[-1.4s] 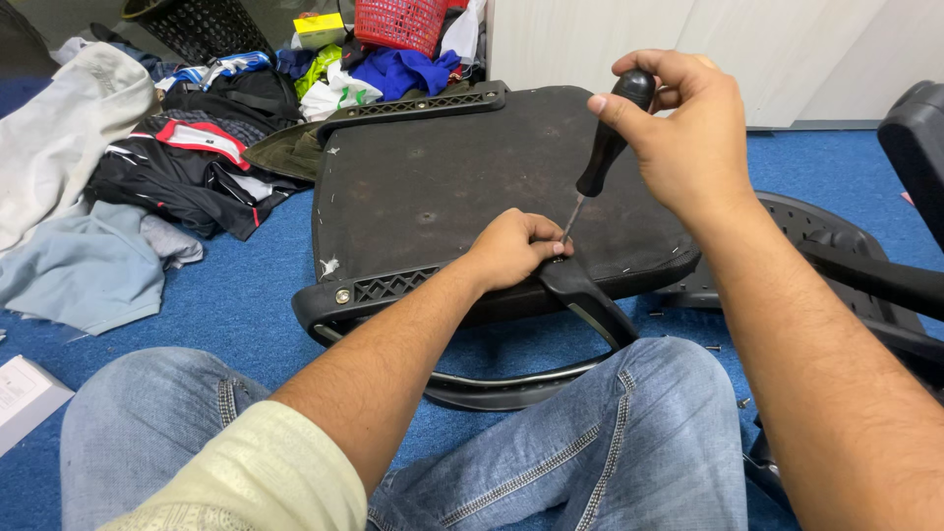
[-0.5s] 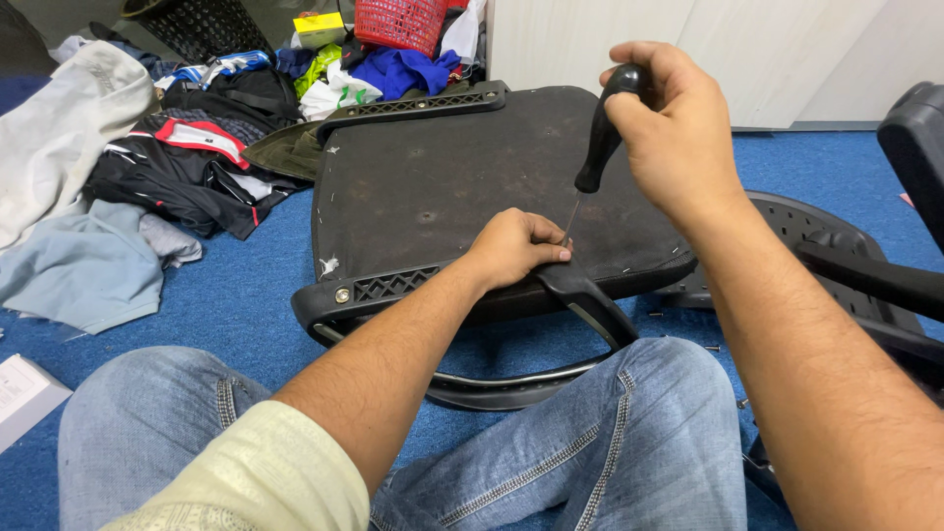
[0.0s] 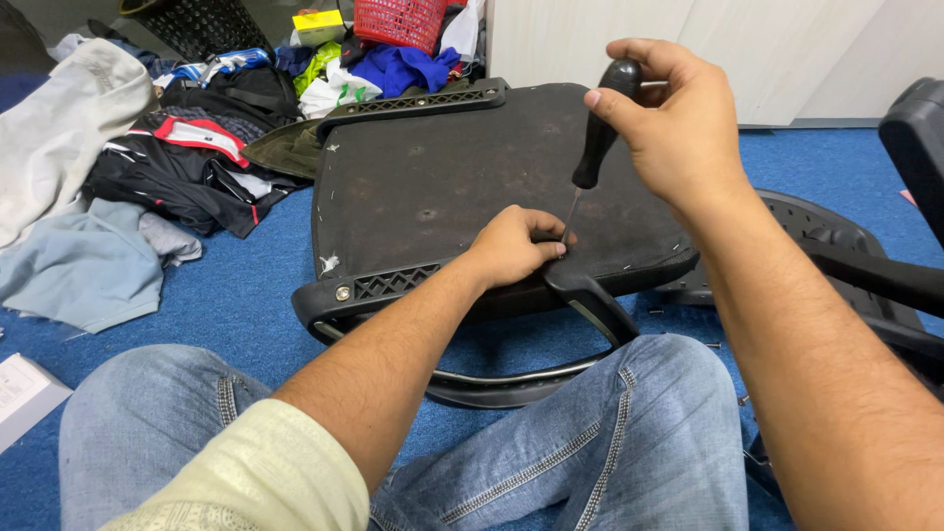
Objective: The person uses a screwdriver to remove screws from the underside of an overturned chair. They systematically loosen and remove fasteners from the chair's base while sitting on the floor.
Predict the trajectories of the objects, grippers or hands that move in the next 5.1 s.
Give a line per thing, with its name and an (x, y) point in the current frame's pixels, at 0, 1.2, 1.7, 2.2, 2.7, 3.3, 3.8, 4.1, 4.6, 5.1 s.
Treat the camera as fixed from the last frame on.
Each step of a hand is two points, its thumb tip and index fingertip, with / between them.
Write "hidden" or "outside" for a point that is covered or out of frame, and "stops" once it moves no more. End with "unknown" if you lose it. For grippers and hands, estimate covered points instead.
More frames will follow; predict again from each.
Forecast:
black-handled screwdriver: (596, 149) (593, 147) (604, 154) (617, 159) (612, 160) (609, 159) (607, 156) (608, 154) (601, 149) (590, 148)
left hand: (566, 247)/(575, 242) (524, 234)/(560, 216) (522, 249)/(553, 231) (508, 235)/(521, 224) (540, 243)/(553, 237) (549, 243)/(550, 236) stops
right hand: (591, 97)/(605, 53) (595, 100)/(600, 53) (593, 100)/(608, 77) (617, 111)/(641, 81) (615, 115)/(637, 74) (597, 113)/(633, 73) (603, 105)/(624, 66) (632, 97)/(628, 55) (611, 94)/(618, 46) (588, 94)/(594, 54)

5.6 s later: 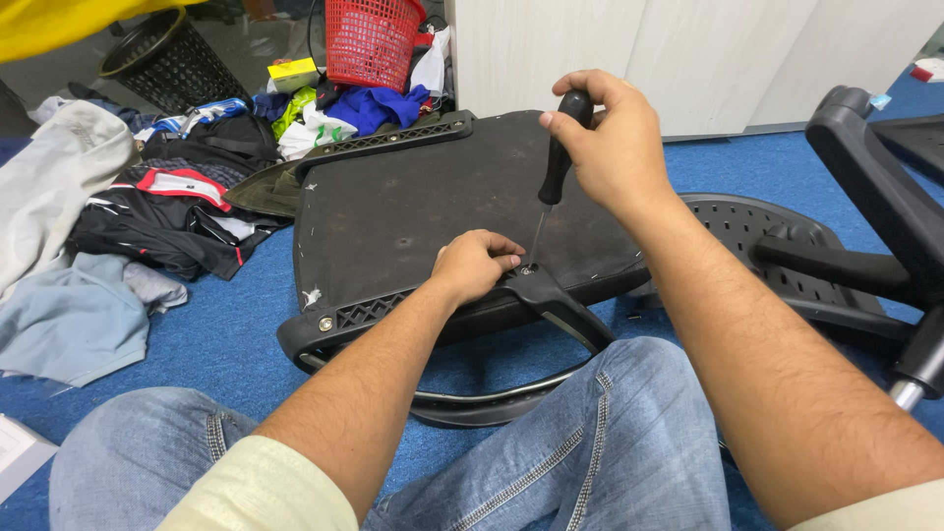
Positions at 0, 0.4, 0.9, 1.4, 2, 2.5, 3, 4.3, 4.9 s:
black-handled screwdriver: (556, 171) (550, 174) (558, 172) (556, 171) (551, 175) (552, 174) (554, 176) (464, 189) (415, 193)
left hand: (518, 259)/(518, 254) (518, 262)/(519, 255) (438, 279)/(435, 277) (423, 290)/(423, 279) (427, 291)/(427, 278) (427, 290)/(428, 278) (428, 292)/(429, 279) (422, 294)/(424, 282) (413, 278)/(415, 272)
right hand: (549, 121)/(560, 97) (544, 117)/(551, 105) (565, 123)/(558, 88) (567, 133)/(571, 79) (560, 127)/(551, 85) (561, 136)/(564, 75) (562, 133)/(563, 83) (458, 146)/(477, 96) (403, 157)/(417, 92)

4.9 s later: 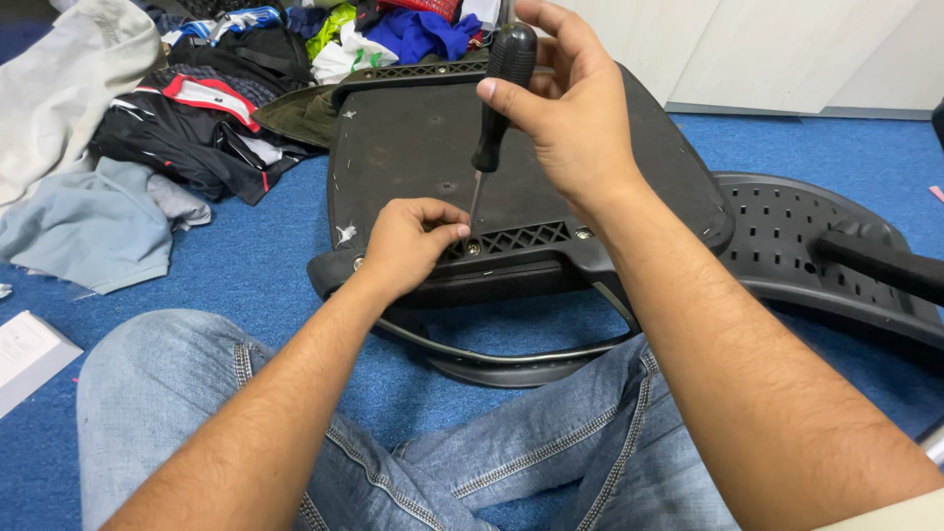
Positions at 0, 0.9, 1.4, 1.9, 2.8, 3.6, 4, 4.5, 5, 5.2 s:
black-handled screwdriver: (491, 133) (478, 140) (470, 142) (470, 151) (464, 151) (457, 152) (455, 153) (458, 150) (468, 149) (463, 145)
left hand: (465, 230)/(466, 223) (471, 224)/(479, 215) (470, 225)/(477, 214) (471, 230)/(476, 222) (470, 232)/(476, 230) (470, 216)/(482, 222) (471, 219)/(482, 224) (462, 176)/(483, 150) (477, 164)/(495, 157) (474, 165)/(488, 151)
right hand: (485, 88)/(511, 9) (485, 103)/(480, 21) (478, 105)/(466, 33) (438, 106)/(454, 69) (434, 97)/(456, 112) (412, 95)/(452, 77) (406, 102)/(444, 92) (417, 107)/(451, 107) (416, 88)/(473, 79) (429, 88)/(470, 84)

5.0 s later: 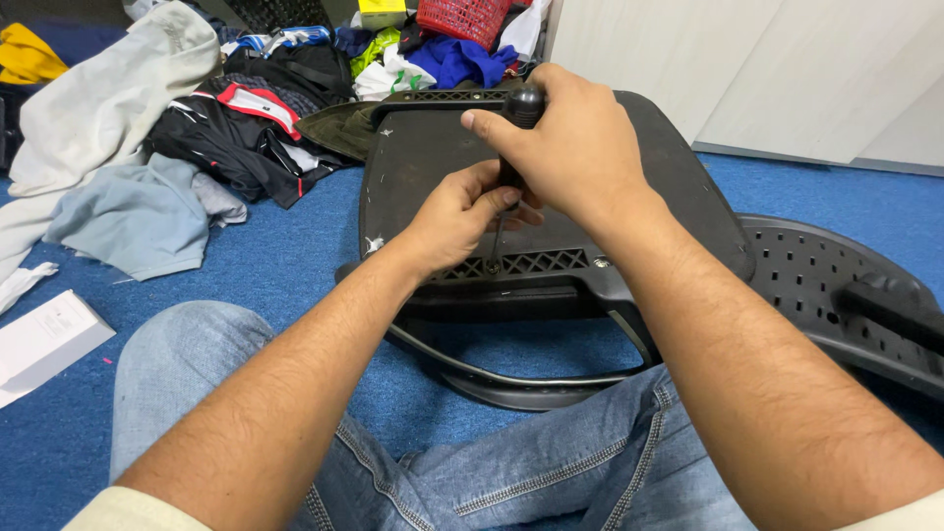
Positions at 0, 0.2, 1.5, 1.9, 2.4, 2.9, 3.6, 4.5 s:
left hand: (516, 189)/(533, 183) (513, 190)/(527, 178) (528, 198)/(534, 195) (527, 197)/(532, 191) (532, 197)/(530, 195) (532, 204)/(544, 179) (539, 205)/(541, 179) (526, 195)/(534, 182)
right hand: (471, 116)/(523, 111) (481, 117)/(519, 115) (495, 130)/(547, 117) (501, 139)/(522, 125) (489, 145)/(528, 104) (528, 143)/(534, 104) (535, 139)/(531, 99) (500, 133)/(514, 116)

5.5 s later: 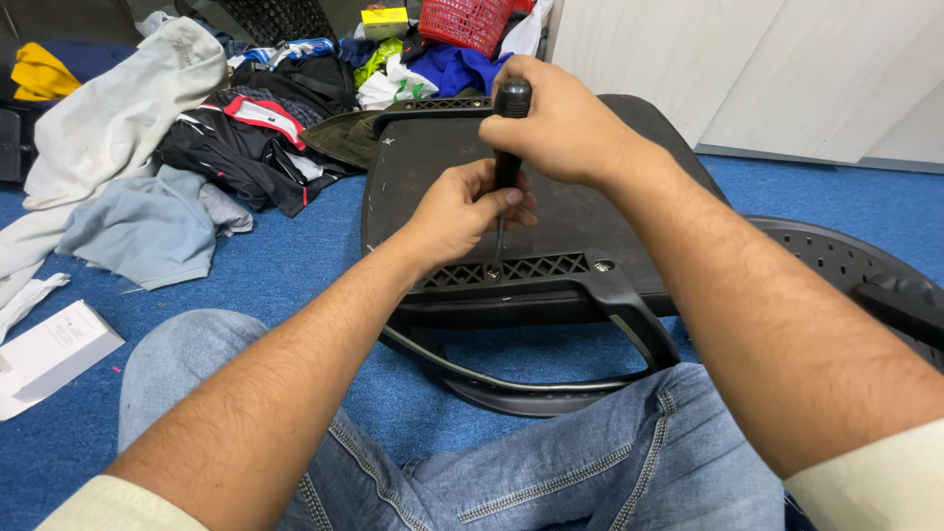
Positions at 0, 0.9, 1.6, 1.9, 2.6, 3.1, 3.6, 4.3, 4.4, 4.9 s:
left hand: (519, 191)/(528, 184) (520, 191)/(530, 186) (518, 196)/(528, 182) (520, 202)/(530, 188) (523, 189)/(534, 182) (530, 209)/(518, 204) (515, 186)/(533, 184) (507, 178)/(529, 168) (513, 182)/(531, 176) (523, 179)/(519, 178)
right hand: (486, 128)/(496, 105) (500, 130)/(535, 103) (503, 126)/(527, 94) (508, 122)/(545, 102) (498, 130)/(510, 107) (493, 128)/(520, 120) (509, 135)/(519, 111) (492, 130)/(504, 117) (495, 130)/(506, 119) (495, 116)/(528, 96)

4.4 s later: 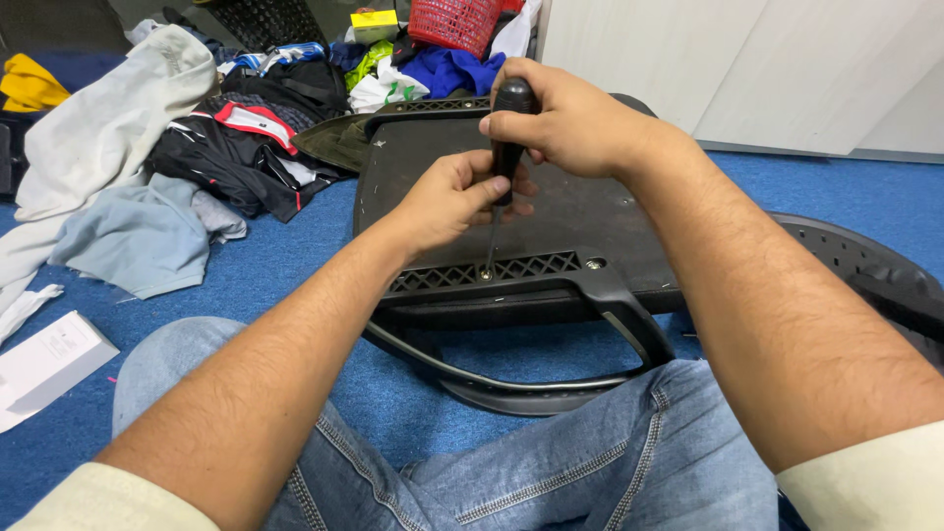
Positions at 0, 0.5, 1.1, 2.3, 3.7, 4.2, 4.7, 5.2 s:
left hand: (505, 182)/(524, 175) (516, 178)/(512, 177) (500, 188)/(513, 176) (513, 205)/(504, 187) (507, 184)/(534, 173) (504, 182)/(534, 172) (502, 181)/(534, 167) (505, 180)/(531, 174)
right hand: (486, 129)/(497, 119) (485, 115)/(518, 95) (482, 130)/(507, 98) (471, 123)/(499, 104) (494, 118)/(521, 115) (492, 113)/(522, 125) (497, 108)/(525, 123) (492, 121)/(518, 119)

